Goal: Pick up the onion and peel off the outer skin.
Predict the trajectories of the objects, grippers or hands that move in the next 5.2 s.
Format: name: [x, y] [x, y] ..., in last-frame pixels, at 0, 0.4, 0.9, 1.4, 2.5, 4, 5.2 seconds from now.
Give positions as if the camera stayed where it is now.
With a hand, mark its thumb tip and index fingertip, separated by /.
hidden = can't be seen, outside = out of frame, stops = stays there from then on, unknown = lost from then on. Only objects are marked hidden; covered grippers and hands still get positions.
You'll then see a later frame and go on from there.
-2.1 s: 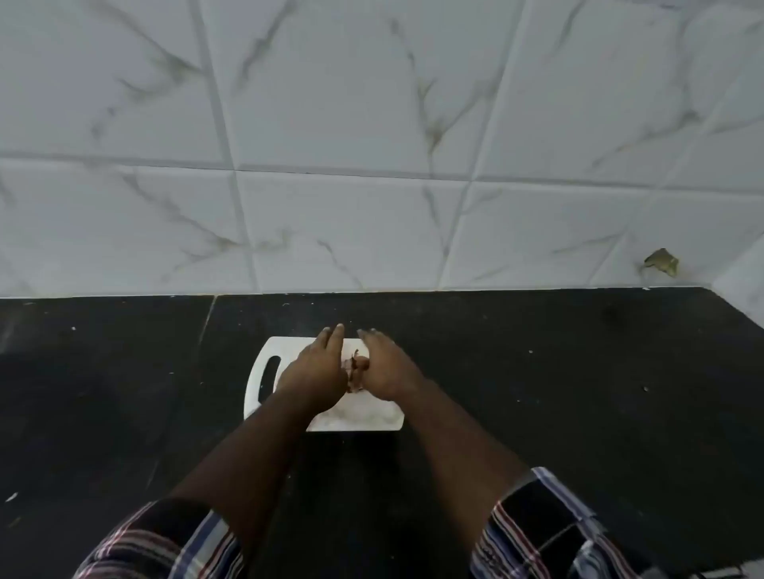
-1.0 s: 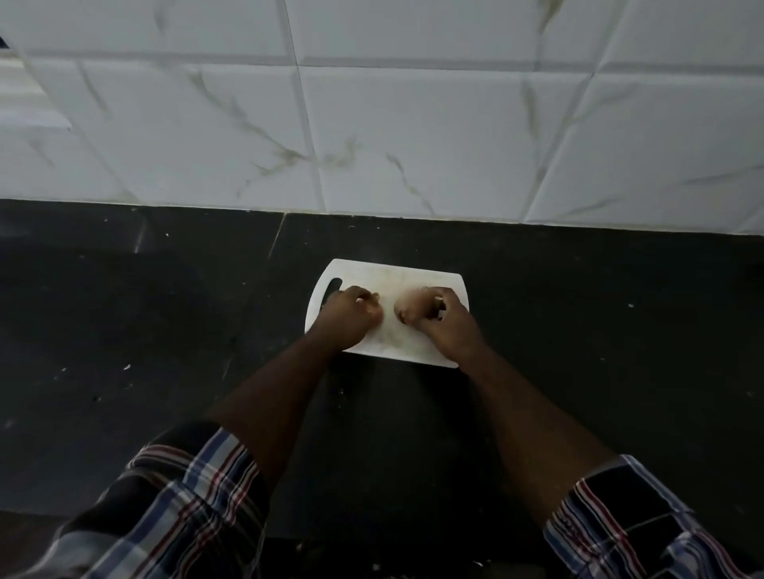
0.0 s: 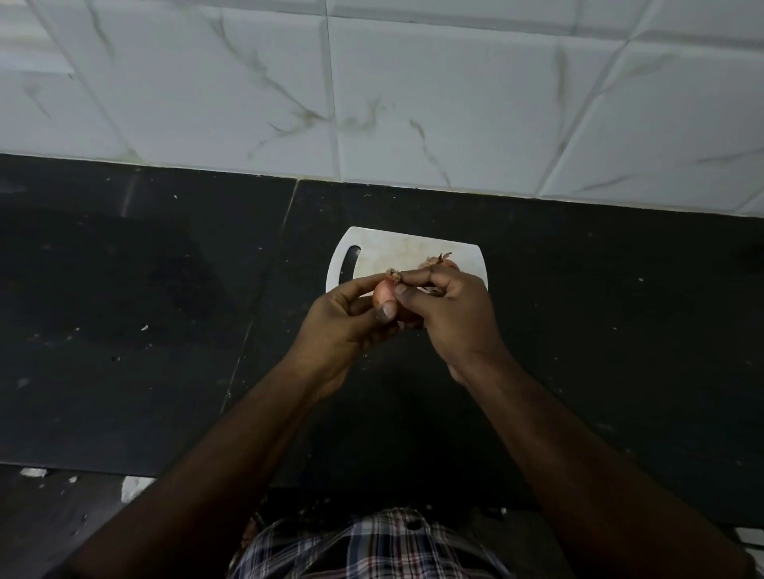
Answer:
small red onion: [393, 300] [417, 317] [401, 332] [404, 345] [389, 371] [377, 363] [395, 352]
left hand: [394, 309]/[395, 279] [409, 319]/[415, 293] [395, 328]/[406, 315] [397, 338]/[412, 327] [388, 365]/[402, 354] [362, 360]/[395, 342] [382, 348]/[401, 337]
right hand: [398, 284]/[395, 275] [429, 289]/[424, 290] [428, 335]/[426, 324] [417, 325]/[414, 321] [398, 359]/[395, 341] [442, 371]/[433, 363] [427, 355]/[419, 338]

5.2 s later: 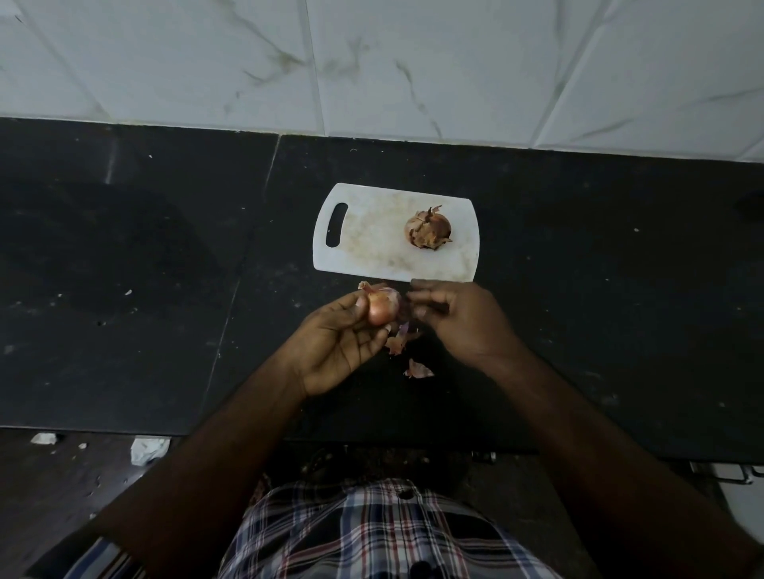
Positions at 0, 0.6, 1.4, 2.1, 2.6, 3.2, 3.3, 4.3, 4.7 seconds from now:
small red onion: [382, 306] [382, 294] [387, 294] stops
left hand: [368, 302]/[389, 291] [377, 291]/[392, 278] [384, 295]/[385, 274] [382, 302]/[394, 269] [387, 299]/[398, 269] [386, 291]/[398, 264] [387, 291]/[399, 264] [390, 284]/[402, 259] [383, 290]/[399, 261]
right hand: [415, 308]/[407, 292] [391, 300]/[394, 289] [399, 290]/[400, 269] [390, 312]/[402, 283] [396, 306]/[408, 288] [395, 300]/[407, 278] [396, 301]/[408, 281] [424, 284]/[412, 281] [412, 280]/[407, 248]

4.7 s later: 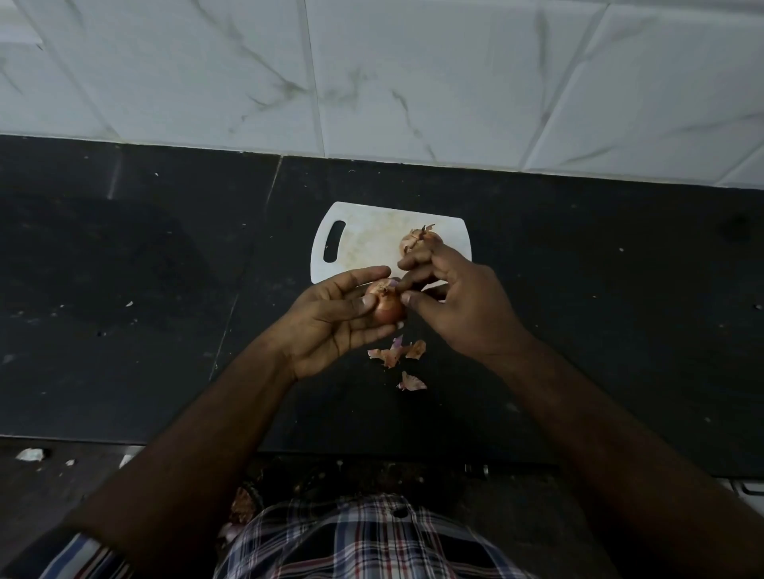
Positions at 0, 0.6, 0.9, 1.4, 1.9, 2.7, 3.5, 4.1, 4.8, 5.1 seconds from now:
small red onion: [386, 303] [370, 290] [375, 296] [374, 301] [381, 296] [384, 291] [381, 300] [384, 305] stops
left hand: [377, 302]/[392, 276] [356, 284]/[381, 266] [363, 297]/[385, 273] [375, 312]/[387, 274] [382, 308]/[393, 271] [381, 300]/[392, 264] [382, 310]/[391, 283] [377, 314]/[389, 283] [387, 317]/[396, 290] [377, 313]/[389, 288]
right hand: [405, 293]/[400, 263] [427, 302]/[407, 294] [417, 288]/[410, 273] [388, 297]/[384, 275] [398, 292]/[392, 270] [408, 289]/[400, 275] [382, 301]/[384, 276] [392, 295]/[391, 289] [403, 292]/[404, 298] [420, 284]/[412, 289]

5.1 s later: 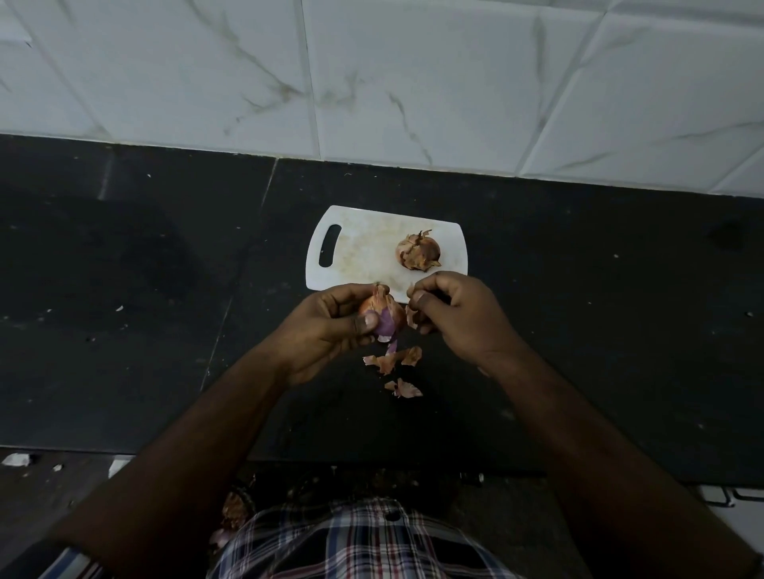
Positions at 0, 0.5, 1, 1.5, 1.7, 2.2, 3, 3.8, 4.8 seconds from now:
small red onion: [381, 315] [379, 317] [379, 316] [381, 318] [381, 317] [383, 316] [378, 314] [380, 312] [364, 316]
left hand: [373, 321]/[385, 295] [380, 330]/[383, 299] [375, 323]/[383, 295] [379, 335]/[387, 298] [386, 338]/[388, 298] [382, 338]/[383, 298] [370, 329]/[373, 296] [380, 322]/[376, 301] [353, 318]/[371, 295]
right hand: [417, 292]/[408, 297] [402, 308]/[399, 312] [398, 311]/[396, 300] [403, 309]/[392, 309] [402, 311]/[393, 303] [412, 308]/[411, 295] [407, 313]/[402, 299] [407, 305]/[400, 286] [436, 308]/[418, 295]

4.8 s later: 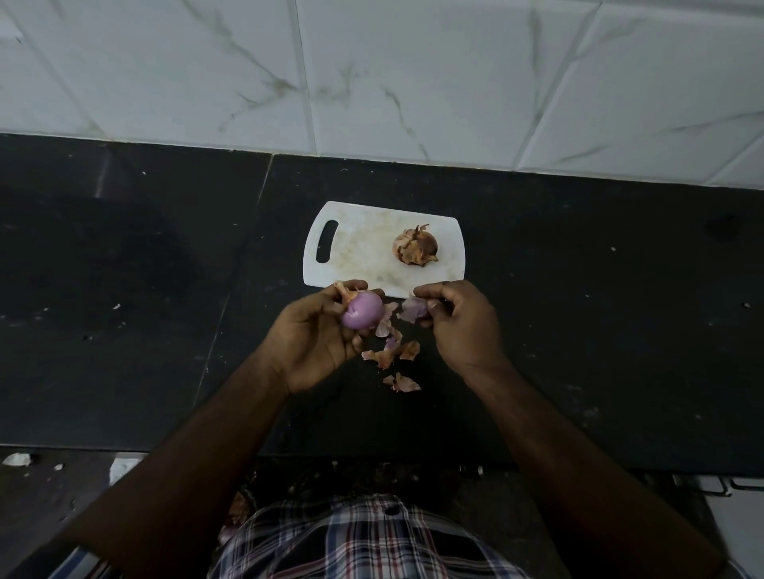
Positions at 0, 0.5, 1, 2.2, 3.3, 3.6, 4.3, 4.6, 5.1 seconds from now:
left hand: [350, 312]/[369, 289] [360, 317]/[371, 288] [372, 318]/[377, 297] [354, 298]/[364, 293] [374, 338]/[369, 295] [370, 343]/[372, 297] [376, 334]/[375, 290] [371, 338]/[374, 291] [369, 346]/[379, 288]
right hand: [434, 301]/[416, 289] [422, 308]/[403, 292] [391, 314]/[383, 301] [407, 304]/[396, 305] [409, 327]/[400, 320] [409, 326]/[397, 318] [385, 296]/[379, 281] [395, 305]/[381, 295] [363, 322]/[370, 288]

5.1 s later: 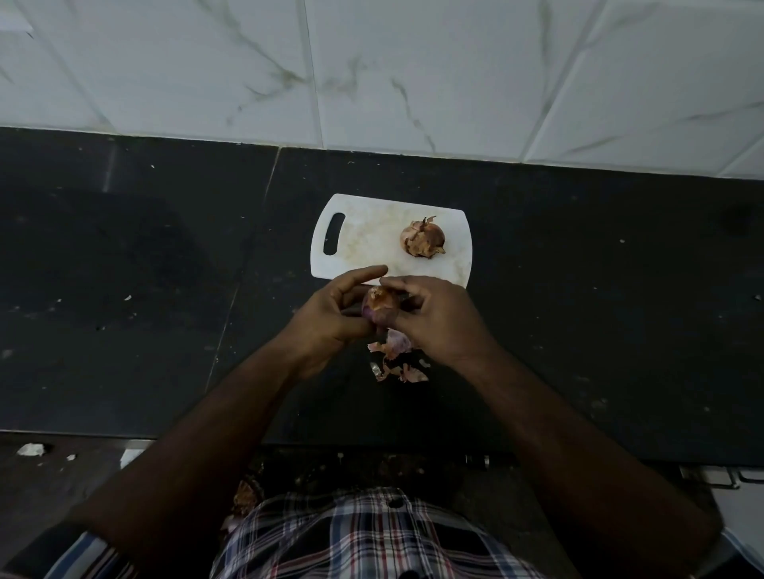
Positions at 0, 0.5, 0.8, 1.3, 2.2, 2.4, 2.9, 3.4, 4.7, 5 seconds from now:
left hand: [377, 336]/[387, 278] [380, 337]/[387, 292] [378, 330]/[387, 284] [376, 337]/[384, 299] [371, 333]/[388, 290] [374, 329]/[391, 286] [373, 331]/[390, 287] [375, 328]/[389, 288] [368, 293]/[384, 277] [364, 284]/[389, 279]
right hand: [371, 311]/[378, 278] [392, 302]/[386, 291] [381, 310]/[381, 280] [411, 304]/[406, 298] [403, 291]/[392, 284] [388, 295]/[389, 284] [393, 295]/[394, 282] [396, 296]/[393, 290] [381, 288]/[383, 274] [381, 297]/[377, 272]

